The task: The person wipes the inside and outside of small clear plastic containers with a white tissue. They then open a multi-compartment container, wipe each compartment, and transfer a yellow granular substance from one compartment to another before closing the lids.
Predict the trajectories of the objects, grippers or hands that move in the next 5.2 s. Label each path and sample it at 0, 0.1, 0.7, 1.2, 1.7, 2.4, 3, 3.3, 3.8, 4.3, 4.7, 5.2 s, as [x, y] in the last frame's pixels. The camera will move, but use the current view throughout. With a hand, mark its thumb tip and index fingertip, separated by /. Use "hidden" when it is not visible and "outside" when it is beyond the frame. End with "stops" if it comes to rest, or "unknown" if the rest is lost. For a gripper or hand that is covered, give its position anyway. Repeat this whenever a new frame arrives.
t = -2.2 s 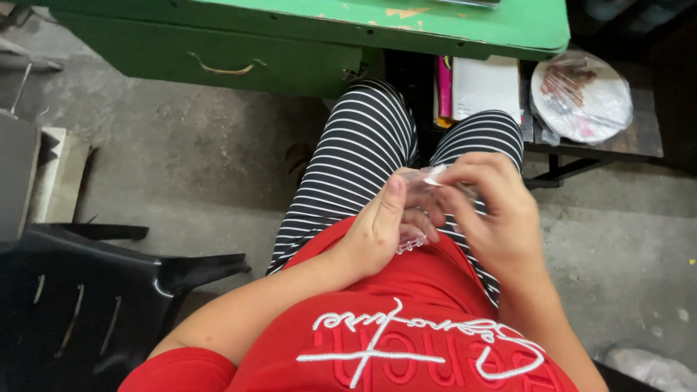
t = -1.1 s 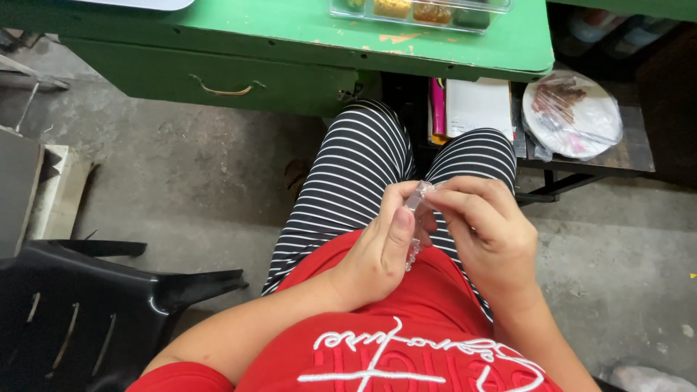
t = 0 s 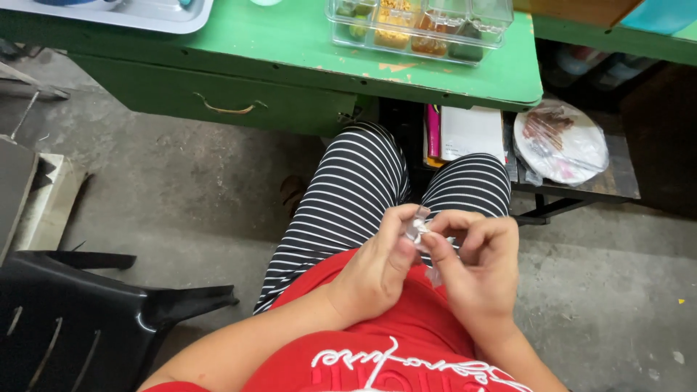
clear plastic lid: [412, 232] [407, 244] [408, 244] [411, 231] [409, 225] [410, 231] [400, 222] [402, 222] [399, 196] [398, 208] [395, 210] [384, 200]
crumpled white tissue: [423, 231] [436, 238] [421, 216] [415, 219] [417, 224] [420, 227] [432, 221] [437, 219] [446, 215] [396, 187] [404, 190] [415, 195]
left hand: [408, 241]/[421, 211] [386, 219]/[428, 213] [393, 217]/[426, 218] [396, 223]/[418, 210] [407, 242]/[415, 205] [411, 254]/[414, 207] [390, 223]/[411, 198] [389, 216]/[413, 191] [357, 156]/[415, 162] [367, 169]/[416, 176] [371, 172]/[422, 198] [359, 165]/[401, 174]
right hand: [432, 238]/[472, 248] [448, 237]/[475, 227] [434, 222]/[467, 220] [430, 212]/[462, 232] [431, 226]/[469, 261] [439, 235]/[474, 238] [404, 247]/[417, 233] [407, 242]/[426, 235] [457, 203]/[476, 198] [409, 184]/[406, 181] [387, 185]/[389, 185] [407, 217]/[386, 223]

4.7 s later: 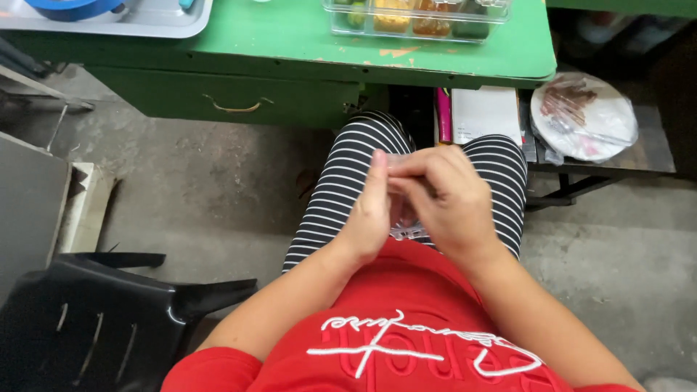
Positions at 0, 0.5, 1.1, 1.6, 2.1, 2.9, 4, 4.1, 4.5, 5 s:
clear plastic lid: [402, 198] [390, 189] [401, 184] [405, 188] [393, 190] [384, 164] [383, 171] [384, 173] [385, 172] [376, 181]
crumpled white tissue: [409, 178] [420, 182] [437, 180] [450, 179] [386, 194] [410, 188] [379, 171] [391, 154] [383, 174] [369, 185]
left hand: [376, 161]/[429, 184] [362, 155]/[407, 162] [373, 152]/[421, 159] [373, 148]/[432, 172] [369, 150]/[410, 165] [351, 138]/[390, 111] [356, 166]/[388, 136] [357, 166]/[387, 135] [363, 169]/[390, 135] [342, 182]/[389, 138]
right hand: [390, 174]/[392, 173] [413, 204]/[392, 211] [405, 210]/[386, 217] [475, 151]/[479, 146] [399, 197]/[382, 175] [408, 198]/[416, 194] [382, 173]/[378, 167] [395, 149]/[393, 146] [392, 166]/[386, 170] [374, 187]/[371, 185]

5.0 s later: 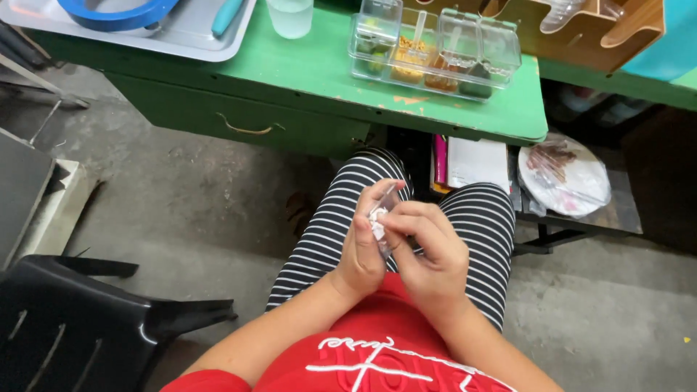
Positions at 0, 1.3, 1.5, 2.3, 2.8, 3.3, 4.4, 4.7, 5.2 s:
clear plastic lid: [384, 219] [365, 197] [372, 199] [411, 138] [432, 84] [415, 89] [414, 76] [420, 58] [409, 60]
crumpled white tissue: [378, 222] [436, 212] [454, 217] [466, 159] [474, 116] [443, 127] [443, 116] [458, 87] [439, 92]
left hand: [354, 216]/[399, 180] [321, 178]/[384, 165] [329, 172]/[397, 170] [395, 96]/[412, 95] outside outside [404, 52]/[417, 6] [404, 51]/[419, 4] [403, 6]/outside
right hand: [381, 224]/[380, 222] [445, 209]/[444, 204] [459, 213]/[457, 207] [443, 142]/[432, 120] [438, 110]/[444, 97] [417, 112]/[423, 106] [417, 99]/[422, 96] [430, 76]/[439, 60] [416, 83]/[416, 70]

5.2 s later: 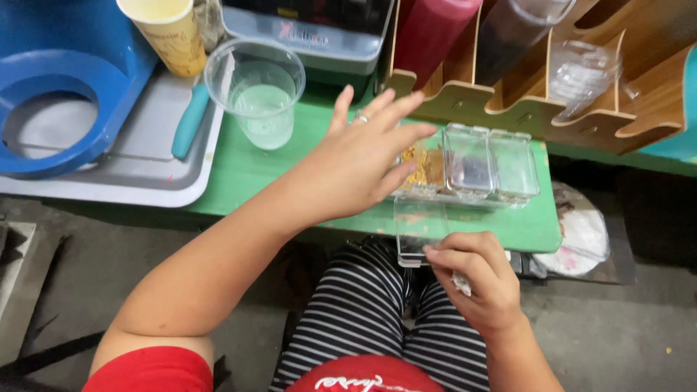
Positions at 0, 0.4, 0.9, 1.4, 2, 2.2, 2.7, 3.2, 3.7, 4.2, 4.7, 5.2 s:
clear plastic lid: [421, 231] [433, 267] [433, 242] [430, 238] [423, 235] [432, 233] [436, 230] [442, 214] [428, 232] [432, 228] [439, 226] [437, 224]
crumpled white tissue: [462, 284] [496, 296] [475, 288] [471, 282] [464, 281] [475, 275] [480, 272] [491, 251] [469, 274] [475, 269] [484, 265] [484, 261]
left hand: [412, 167]/[431, 133] [440, 281]/[445, 265] [406, 148]/[436, 128] [422, 176]/[432, 130] [424, 190]/[438, 129] [423, 190]/[440, 124] [446, 124]/[443, 107] [441, 120]/[444, 108] [418, 191]/[436, 120] [417, 191]/[436, 119] [419, 192]/[434, 124] [418, 190]/[431, 122]
right hand: [432, 259]/[433, 252] [446, 284]/[477, 256] [445, 260]/[441, 253] [446, 254]/[439, 247] [445, 249]/[432, 244] [447, 246]/[442, 239] [454, 242]/[444, 235] [463, 224]/[457, 218] [448, 246]/[436, 238] [461, 238]/[441, 234] [468, 233]/[450, 231] [469, 238]/[447, 231]

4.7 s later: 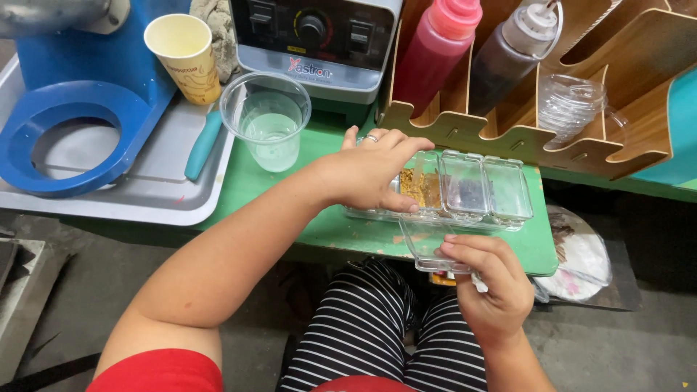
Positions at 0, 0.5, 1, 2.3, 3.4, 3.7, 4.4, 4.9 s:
clear plastic lid: [436, 244] [434, 242] [419, 252] [439, 246] [642, 312] [649, 317] [655, 307] [591, 309]
crumpled white tissue: [479, 282] [479, 278] [453, 299] [480, 287] [632, 324] [601, 321] [626, 318] [585, 325]
clear container of yellow granules: [419, 184] [419, 184] [419, 184] [421, 183] [515, 214] [509, 227] [477, 283] [478, 294]
left hand: [417, 211]/[431, 148] [415, 210]/[428, 145] [416, 209]/[428, 145] [394, 228]/[424, 132] [521, 269]/[497, 135] [528, 289]/[465, 157] [492, 333]/[466, 248] [497, 345]/[467, 257]
right hand: [464, 251]/[446, 248] [464, 257]/[443, 248] [436, 269]/[427, 263] [456, 258]/[448, 252] [556, 319]/[673, 261] [591, 332]/[663, 252] [655, 356]/[632, 250] [583, 355]/[573, 261]

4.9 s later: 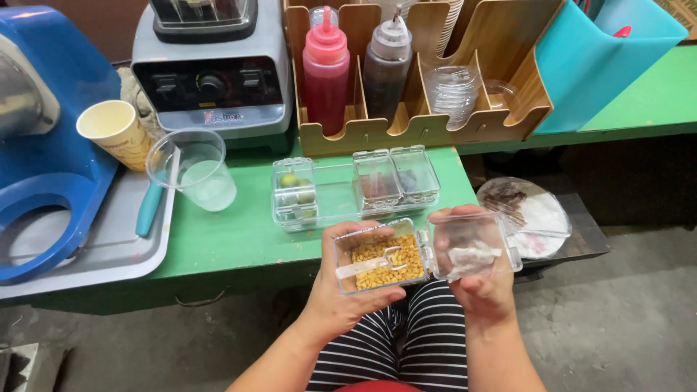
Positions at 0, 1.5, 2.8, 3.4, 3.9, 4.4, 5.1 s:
clear plastic lid: [473, 245] [398, 257] [333, 166] [335, 177] [336, 174] [332, 181] hidden
crumpled white tissue: [472, 259] [446, 262] [496, 252] [497, 251] [493, 254] [474, 206] [388, 179]
clear container of yellow granules: [380, 258] [381, 270] [332, 187] [337, 189] [337, 186] [333, 191] hidden
left hand: [401, 295]/[368, 231] [400, 297]/[379, 234] [363, 196]/[325, 180] [341, 195]/[327, 174] [335, 202]/[326, 189] [345, 202]/[326, 198] [386, 212]/[361, 151]
right hand: [468, 282]/[458, 211] [417, 289]/[390, 231] [462, 247]/[459, 211] [461, 248]/[459, 221] [458, 250]/[453, 226] [480, 198]/[464, 165] [394, 181]/[385, 164]

